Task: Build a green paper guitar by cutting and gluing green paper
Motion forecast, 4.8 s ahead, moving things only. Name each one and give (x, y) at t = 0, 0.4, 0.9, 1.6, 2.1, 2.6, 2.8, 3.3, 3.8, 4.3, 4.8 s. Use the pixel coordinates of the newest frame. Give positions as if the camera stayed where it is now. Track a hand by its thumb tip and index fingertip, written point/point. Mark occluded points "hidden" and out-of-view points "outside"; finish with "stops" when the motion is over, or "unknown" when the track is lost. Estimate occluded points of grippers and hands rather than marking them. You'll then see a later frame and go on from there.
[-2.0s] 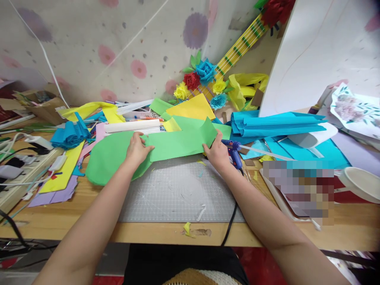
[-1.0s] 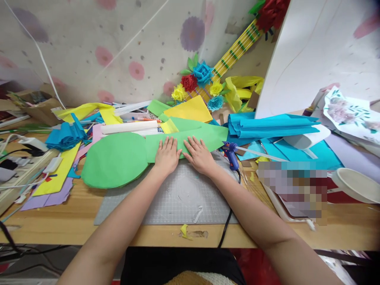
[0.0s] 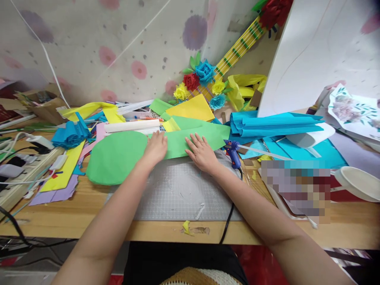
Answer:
green paper guitar: (140, 150) (142, 149) (141, 149) (141, 149) (142, 149) (141, 149) (141, 148) (127, 151) (115, 152) (110, 137) (125, 127)
left hand: (163, 137)/(162, 131) (153, 149)/(154, 138) (156, 156)/(155, 140) (170, 152)/(168, 140) (171, 154)/(168, 141) (180, 153)/(177, 139) (181, 153)/(178, 139) (167, 154)/(166, 139) (155, 157)/(157, 142) (144, 153)/(151, 139) (152, 147)/(164, 136)
right hand: (185, 151)/(185, 139) (161, 154)/(163, 139) (157, 158)/(160, 140) (171, 156)/(175, 138) (174, 156)/(175, 138) (180, 147)/(179, 136) (180, 149)/(180, 137) (177, 151)/(179, 134) (179, 153)/(179, 137) (183, 158)/(184, 137) (173, 155)/(173, 138)

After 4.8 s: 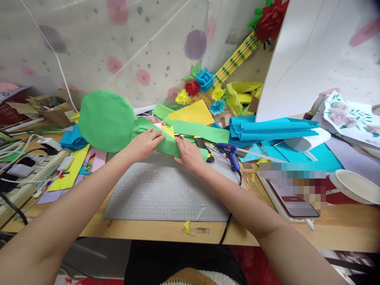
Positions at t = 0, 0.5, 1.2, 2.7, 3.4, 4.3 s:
green paper guitar: (131, 130) (142, 100) (125, 112) (137, 147) (138, 149) (137, 150)
left hand: (155, 149)/(167, 138) (167, 139)/(162, 132) (154, 139)/(155, 136) (151, 147)/(154, 145) (158, 152)/(158, 144) (167, 162)/(168, 146)
right hand: (174, 157)/(175, 140) (174, 152)/(179, 140) (169, 160)/(169, 152) (180, 166)/(179, 150) (168, 175)/(167, 155) (172, 164)/(176, 145)

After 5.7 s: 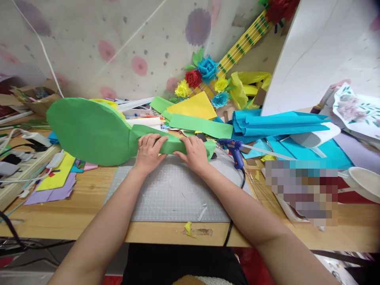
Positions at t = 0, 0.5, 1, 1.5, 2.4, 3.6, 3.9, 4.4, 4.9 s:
green paper guitar: (123, 139) (127, 141) (131, 142) (129, 141) (103, 133) (127, 113) (129, 121) (135, 134) (138, 134)
left hand: (165, 151)/(167, 137) (165, 152)/(165, 136) (169, 155)/(174, 142) (171, 152)/(172, 137) (133, 127)/(141, 122) (148, 136)/(141, 131) (138, 135)/(135, 134) (140, 141)/(135, 139) (139, 141)/(135, 142)
right hand: (174, 150)/(180, 141) (176, 150)/(176, 137) (178, 156)/(178, 139) (177, 157)/(177, 139) (176, 155)/(176, 136) (172, 157)/(171, 154) (174, 157)/(176, 158) (180, 158)/(180, 157) (180, 161)/(180, 161)

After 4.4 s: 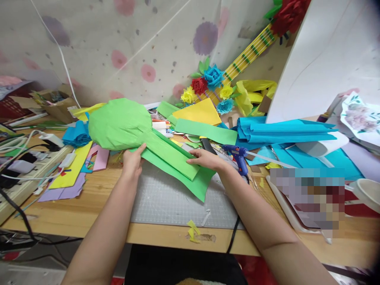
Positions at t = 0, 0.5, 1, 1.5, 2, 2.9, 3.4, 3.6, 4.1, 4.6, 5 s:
green paper guitar: (142, 138) (145, 137) (146, 151) (146, 151) (147, 151) (145, 151) (146, 150) (144, 149) (124, 131) (137, 145) (137, 144)
left hand: (147, 144)/(142, 142) (146, 144)/(142, 145) (171, 160)/(174, 156) (175, 167)/(179, 159) (172, 168)/(175, 158) (167, 162)/(169, 155) (159, 159)/(161, 154) (152, 151)/(154, 144) (128, 151)/(126, 136) (154, 150)/(150, 137) (155, 153)/(154, 144)
right hand: (185, 162)/(184, 161) (184, 165)/(185, 165) (186, 168)/(186, 169) (179, 172)/(178, 168) (178, 177)/(179, 167) (177, 177)/(177, 167) (179, 178)/(177, 167) (179, 177)/(177, 162) (183, 153)/(186, 150) (184, 139)/(183, 140) (191, 142)/(190, 142)

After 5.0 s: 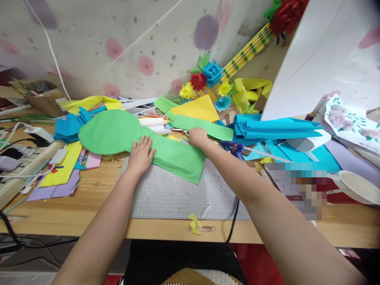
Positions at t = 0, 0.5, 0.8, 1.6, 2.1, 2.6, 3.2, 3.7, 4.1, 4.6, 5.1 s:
green paper guitar: (135, 139) (136, 139) (136, 140) (136, 139) (130, 134) (122, 131) (104, 142) (111, 160) (108, 155) (104, 148) (116, 148)
white-handled scissors: (185, 132) (190, 110) (195, 119) (211, 133) (199, 142) (201, 146) (201, 152) (202, 148) (204, 146) (199, 151) (195, 149)
left hand: (154, 149)/(153, 139) (157, 148)/(156, 135) (173, 163)/(173, 148) (181, 164)/(183, 149) (174, 154)/(178, 140) (176, 147)/(176, 131) (167, 139)/(166, 134) (162, 143)/(160, 136) (161, 140)/(155, 128) (160, 133)/(153, 118) (162, 137)/(156, 125)
right hand: (190, 139)/(189, 138) (190, 121)/(192, 122) (196, 120)/(198, 124) (225, 132)/(211, 137) (201, 154)/(201, 153) (203, 153)/(207, 146) (202, 155)/(206, 153) (199, 153)/(206, 148) (199, 151)/(203, 151) (196, 145)/(194, 160) (191, 143)/(189, 157)

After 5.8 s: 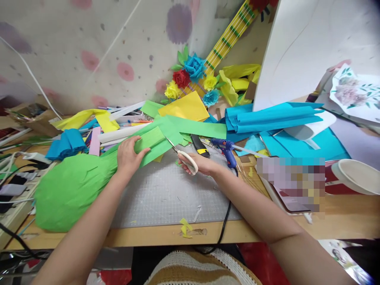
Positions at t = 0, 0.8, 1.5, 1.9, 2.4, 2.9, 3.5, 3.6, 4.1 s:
green paper guitar: (104, 172) (109, 175) (110, 177) (109, 177) (111, 174) (112, 173) (110, 164) (112, 161) (110, 140)
white-handled scissors: (181, 155) (181, 155) (181, 155) (180, 155) (182, 151) (182, 151) (192, 152) (194, 153) (203, 159)
left hand: (149, 147)/(141, 139) (153, 151)/(146, 144) (153, 151)/(145, 147) (153, 151)/(144, 147) (156, 152)/(148, 147) (157, 151)/(148, 147) (154, 153)/(146, 144) (154, 153)/(146, 144) (153, 154)/(153, 148)
right hand: (176, 154)/(180, 164) (175, 151)/(178, 161) (174, 153)/(180, 161) (172, 154)/(181, 161) (175, 149)/(180, 157) (175, 150)/(183, 157) (191, 147)/(189, 160) (193, 149)/(190, 162) (200, 163)/(205, 168)

